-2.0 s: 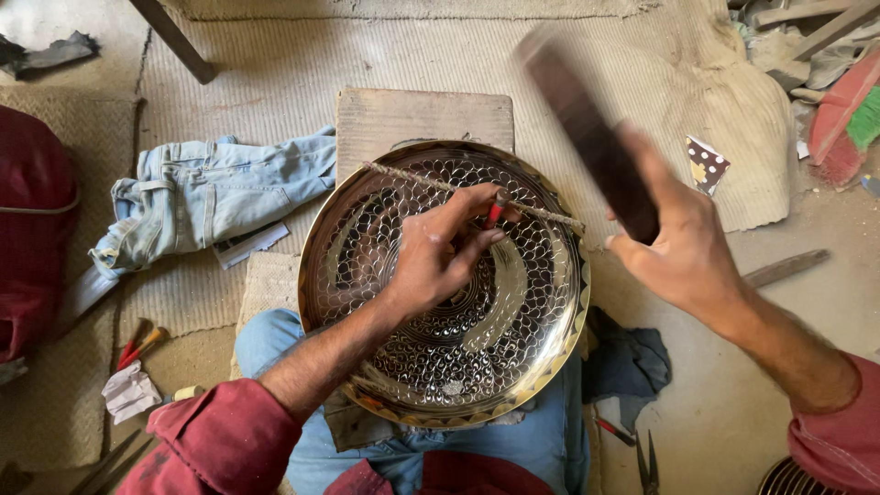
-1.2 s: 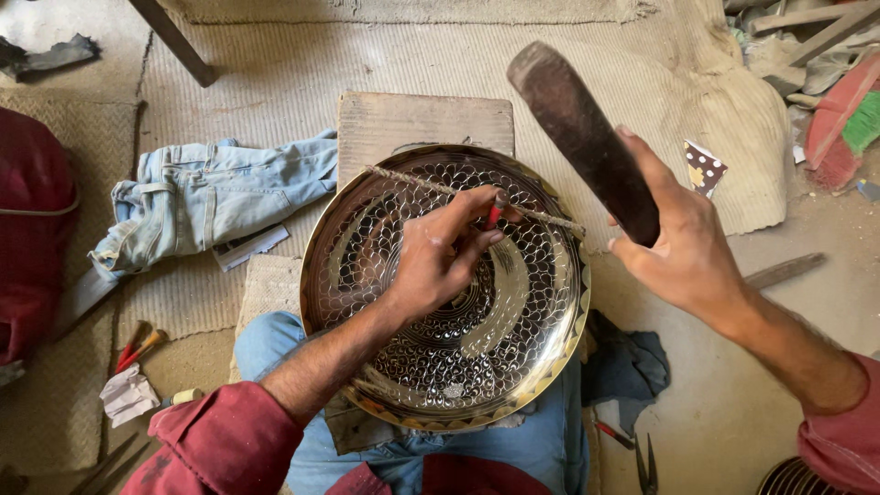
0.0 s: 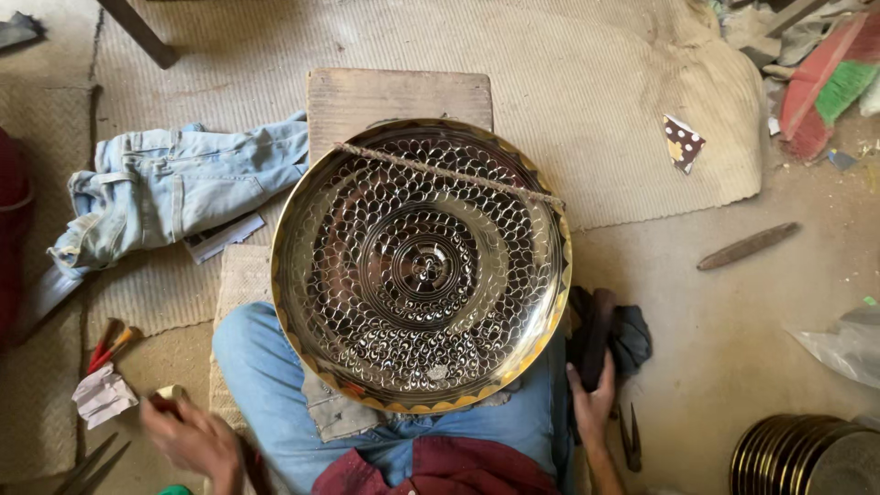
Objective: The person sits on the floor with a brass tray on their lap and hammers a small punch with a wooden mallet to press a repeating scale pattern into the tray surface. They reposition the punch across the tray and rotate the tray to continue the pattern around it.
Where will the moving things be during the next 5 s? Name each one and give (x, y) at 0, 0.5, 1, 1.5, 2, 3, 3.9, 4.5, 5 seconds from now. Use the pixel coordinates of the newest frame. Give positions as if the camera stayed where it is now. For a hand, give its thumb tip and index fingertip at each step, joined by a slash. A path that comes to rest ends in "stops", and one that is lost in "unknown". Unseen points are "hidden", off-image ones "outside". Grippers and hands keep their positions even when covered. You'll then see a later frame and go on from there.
dark wooden mallet: (595, 344) (575, 355) (580, 360) hidden hidden hidden (578, 322) (573, 368) (572, 376)
small red metal punch: (155, 403) (195, 446) (207, 432) (206, 435) (207, 432) (209, 424) (193, 255) (298, 144) (300, 146)
braided rope: (451, 173) (451, 173) (451, 173) (451, 173) (451, 173) (451, 173) (451, 173) (434, 159) (451, 162)
left hand: (160, 387)/(140, 390) (193, 442)/(176, 444) (202, 413)/(189, 416) (201, 412)/(190, 415) (194, 406)/(188, 409) (208, 403)/(199, 403) (229, 206)/(231, 203) (343, 130)/(317, 135) (343, 127)/(323, 132)
right hand: (567, 352)/(601, 326) (565, 347)/(581, 330) (568, 348)/(585, 335) (571, 356)/(587, 342) (564, 344)/(588, 331) (559, 335)/(586, 316) (560, 285)/(586, 250) (548, 252)/(542, 239) (560, 165)/(564, 136)

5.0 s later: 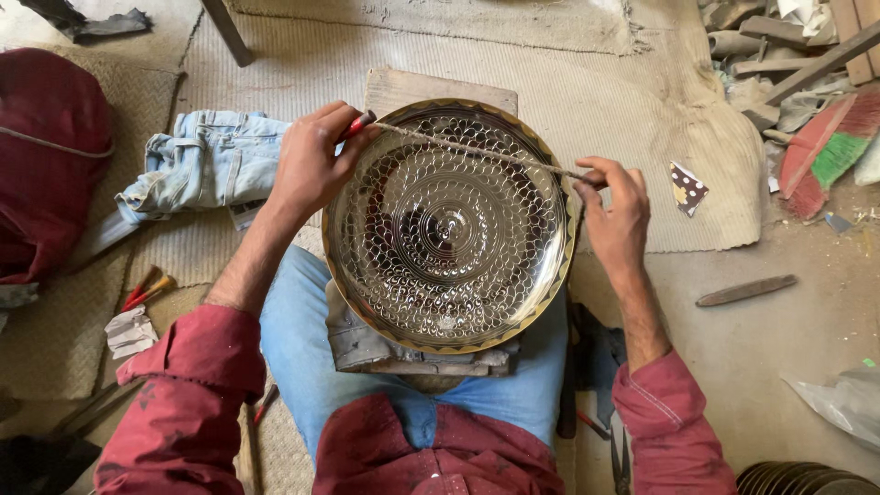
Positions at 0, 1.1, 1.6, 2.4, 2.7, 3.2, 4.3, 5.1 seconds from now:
dark wooden mallet: (568, 374) (603, 317) (672, 133) (502, 137) (507, 140) (504, 141) (506, 158) (512, 81)
small red metal punch: (357, 125) (420, 216) (431, 233) (443, 235) (444, 229) (447, 228) (451, 232) (438, 215)
braided rope: (481, 151) (387, 147) stops
left hand: (395, 113)/(378, 117) (440, 229)/(419, 196) (447, 241)/(425, 215) (454, 242)/(434, 217) (453, 243)/(438, 211) (455, 242)/(443, 208) (452, 243)/(443, 208) (448, 228)/(429, 196)
right hand: (573, 179)/(579, 153) (617, 335)/(615, 320) (621, 263)/(644, 206) (554, 196)/(517, 135) (568, 198)/(504, 138) (560, 194)/(497, 152) (568, 190)/(501, 136) (586, 131)/(550, 75)

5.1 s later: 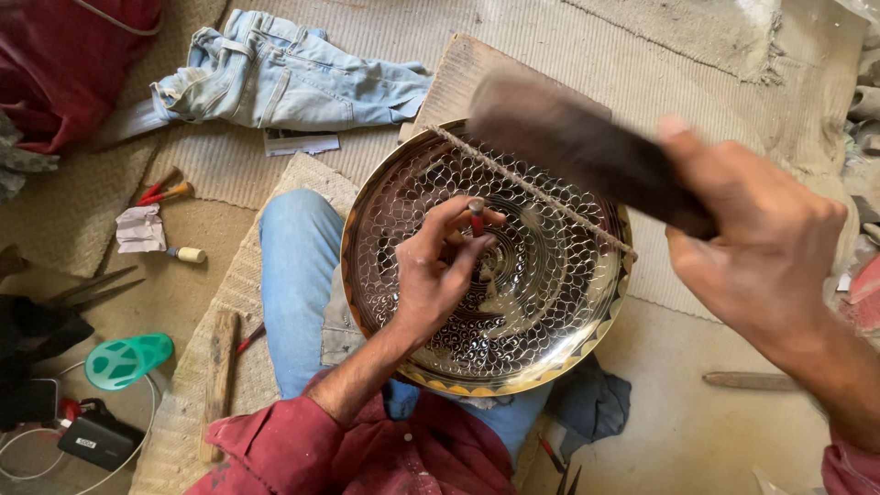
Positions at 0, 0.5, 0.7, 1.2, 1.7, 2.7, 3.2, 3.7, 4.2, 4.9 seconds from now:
dark wooden mallet: (626, 165) (629, 123) (609, 205) (561, 163) (591, 190) (721, 295) (535, 432) (534, 441) stops
small red metal punch: (477, 219) (466, 209) (468, 214) (471, 211) (474, 212) (338, 156) (413, 90) (429, 85) (426, 90) (383, 132)
braided rope: (531, 188) (531, 188) (531, 188) (531, 188) (531, 188) (531, 188) (527, 172) (536, 165) (537, 177) (539, 192)
left hand: (483, 233)/(474, 197) (479, 225)/(460, 190) (479, 224)/(457, 193) (481, 229)/(466, 191) (484, 228)/(468, 184) (366, 182)/(330, 131) (401, 113)/(420, 70) (415, 107)/(440, 64) (420, 115)/(435, 71) (382, 147)/(386, 107)
right hand: (677, 195)/(667, 129) (627, 199)/(655, 104) (622, 215)/(569, 155) (620, 213)/(559, 126) (616, 212)/(558, 139) (641, 295)/(672, 278) (543, 434)/(541, 393) (606, 293)/(604, 316) (595, 331)/(588, 357) (565, 390)/(575, 375)

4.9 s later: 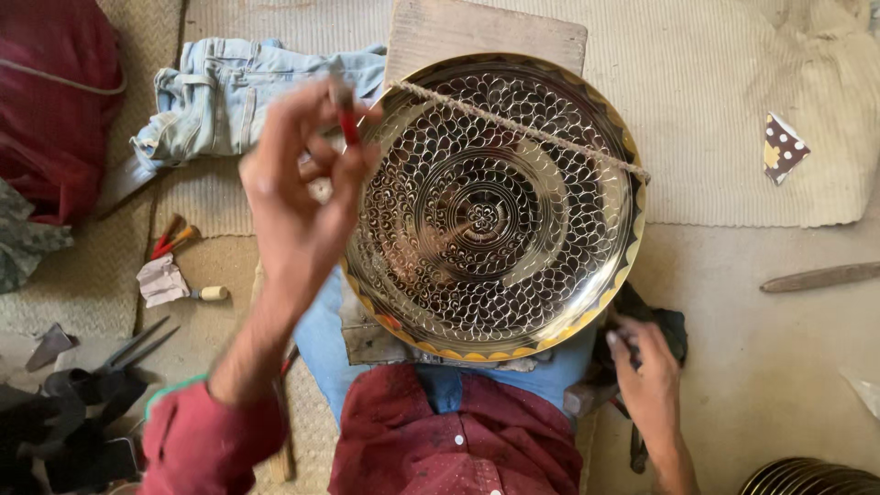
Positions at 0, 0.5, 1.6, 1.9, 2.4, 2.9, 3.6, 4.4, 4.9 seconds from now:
dark wooden mallet: (588, 393) (659, 337) (562, 230) (563, 268) (552, 238) (556, 256) (579, 268) (593, 296) (585, 264)
small red metal punch: (346, 117) (417, 280) (420, 283) (420, 281) (421, 283) (421, 282) (407, 275) (434, 279) (436, 277)
left hand: (351, 134)/(339, 89) (431, 301)/(403, 254) (427, 305)/(412, 263) (429, 302)/(410, 256) (429, 306)/(415, 262) (428, 304)/(413, 258) (420, 290)/(399, 254) (431, 306)/(431, 251) (430, 303)/(433, 252)
right hand: (611, 337)/(619, 319) (636, 361)/(653, 332) (584, 291)/(556, 197) (606, 298)/(536, 233) (594, 293)/(549, 205) (609, 301)/(534, 215) (612, 305)/(533, 224) (621, 340)/(562, 253) (618, 336)/(590, 232)

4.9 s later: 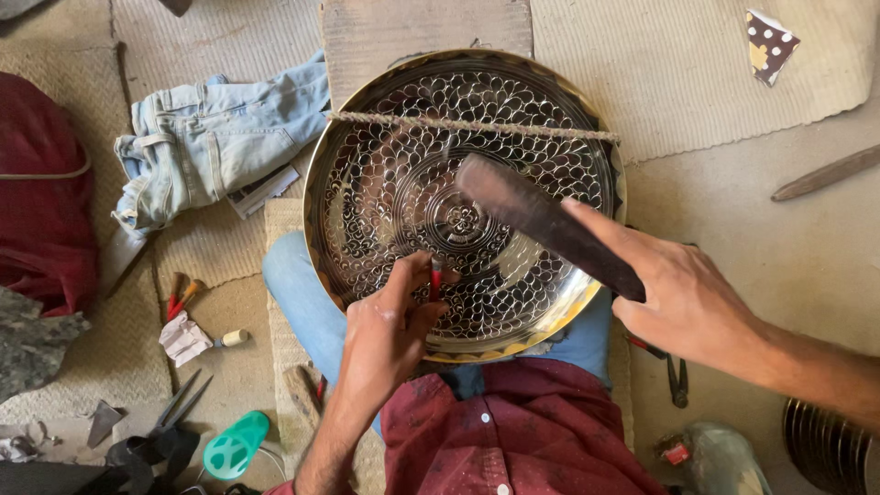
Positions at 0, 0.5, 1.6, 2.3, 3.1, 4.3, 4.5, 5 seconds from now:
dark wooden mallet: (575, 241) (578, 260) (587, 278) (578, 249) (590, 225) (583, 280) (582, 279) (590, 283)
right hand: (629, 293)/(577, 198) (631, 292)/(555, 211) (626, 305)/(555, 234) (623, 307)/(586, 201) (606, 301)/(600, 179) (636, 319)/(571, 242) (625, 310)/(564, 223) (647, 314)/(572, 249)

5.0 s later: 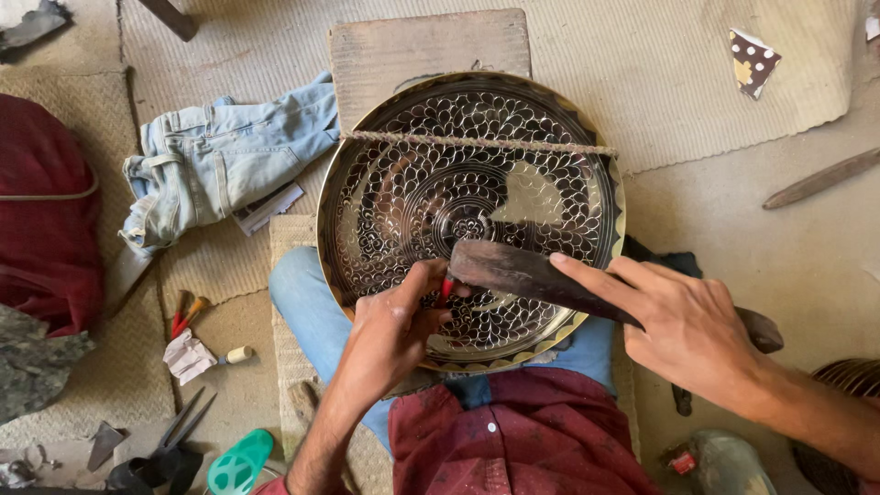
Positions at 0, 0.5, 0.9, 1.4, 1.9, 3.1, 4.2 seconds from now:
dark wooden mallet: (591, 292) (599, 272) (589, 294) (581, 275) (584, 284) (568, 290) (576, 278)
right hand: (649, 321)/(572, 259) (651, 303)/(594, 235) (623, 331)/(573, 255) (615, 326)/(591, 228) (629, 322)/(571, 253) (607, 316)/(570, 240) (609, 334)/(584, 237)

